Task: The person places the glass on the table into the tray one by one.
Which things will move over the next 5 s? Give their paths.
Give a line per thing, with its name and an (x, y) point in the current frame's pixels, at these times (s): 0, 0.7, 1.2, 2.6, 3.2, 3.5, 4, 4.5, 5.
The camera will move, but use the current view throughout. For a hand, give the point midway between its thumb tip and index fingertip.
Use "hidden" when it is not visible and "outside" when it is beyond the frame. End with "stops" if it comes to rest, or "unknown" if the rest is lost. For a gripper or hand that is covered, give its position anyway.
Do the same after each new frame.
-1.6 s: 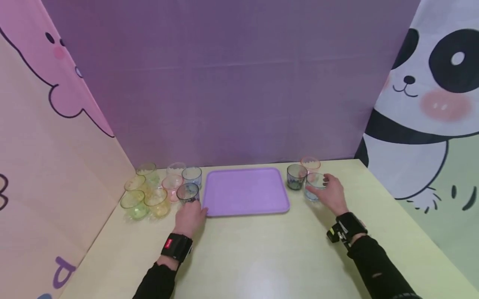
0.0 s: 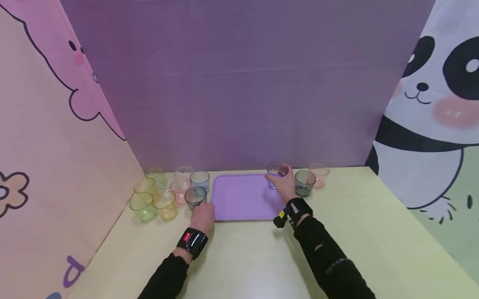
right hand: (274, 169) (277, 168) (279, 167) (282, 162) (284, 157) (289, 157) (304, 164) (305, 174) (304, 176)

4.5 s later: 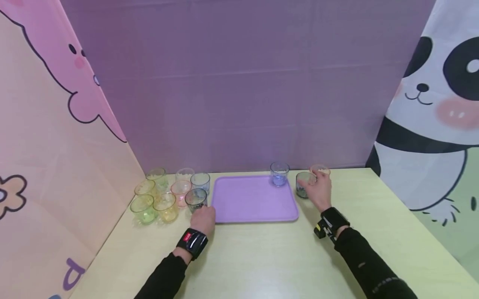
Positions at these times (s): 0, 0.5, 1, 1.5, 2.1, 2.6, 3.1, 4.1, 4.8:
dark gray glass: (304, 184) (304, 185) (304, 187) (303, 185) (302, 182) (295, 183) (287, 188) stops
right hand: (305, 176) (305, 178) (306, 181) (305, 178) (301, 173) (292, 175) (284, 181) stops

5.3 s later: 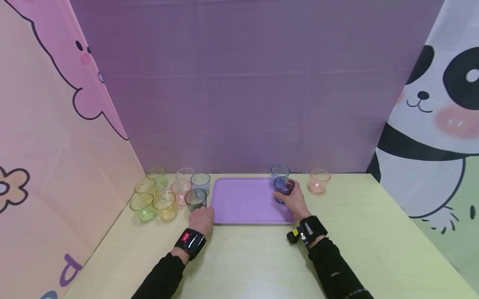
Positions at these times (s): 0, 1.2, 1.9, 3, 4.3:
right hand: (283, 186) (300, 175) (323, 174) (321, 173) (315, 178)

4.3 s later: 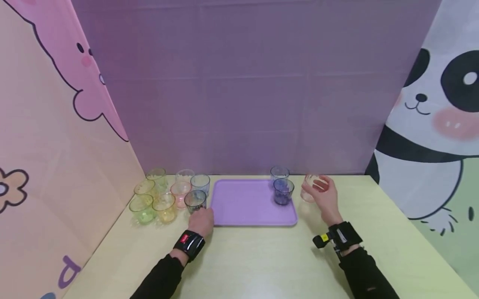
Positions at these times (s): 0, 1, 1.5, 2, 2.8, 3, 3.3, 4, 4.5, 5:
pink glass: (311, 189) (296, 200) (290, 207) stops
left hand: (210, 220) (210, 220) (210, 220) (210, 221) (210, 221) (210, 220) (210, 220) (209, 219) (209, 219) (210, 209)
right hand: (314, 180) (294, 194) (288, 201) (287, 204) (291, 200) (302, 190) (306, 194) (298, 207) stops

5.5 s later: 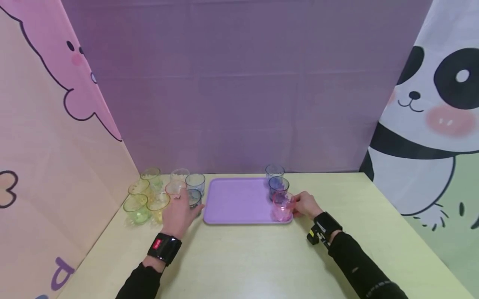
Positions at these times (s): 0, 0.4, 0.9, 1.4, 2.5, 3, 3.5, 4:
dark gray glass: (192, 199) (192, 200) (193, 200) (202, 193) (236, 178) (241, 175) (249, 175) (255, 178)
left hand: (196, 198) (195, 199) (194, 198) (203, 191) (239, 172) (244, 168) (250, 171) (257, 174)

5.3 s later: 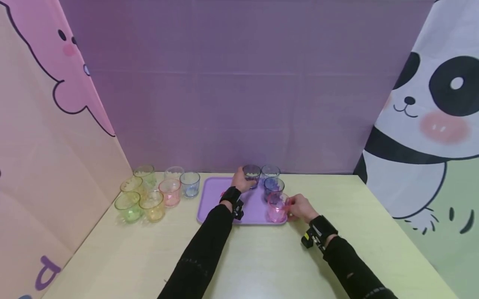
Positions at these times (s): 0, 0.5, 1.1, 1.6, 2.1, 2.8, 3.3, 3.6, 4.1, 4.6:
light blue glass: (190, 185) (190, 185) (190, 185) (190, 185) (191, 184) (193, 183) (196, 182) (202, 176) (224, 187) (236, 194)
left hand: (251, 174) (243, 177) (228, 173) (215, 172) (199, 178) (195, 179) (196, 175) (202, 174) (226, 181) (238, 185)

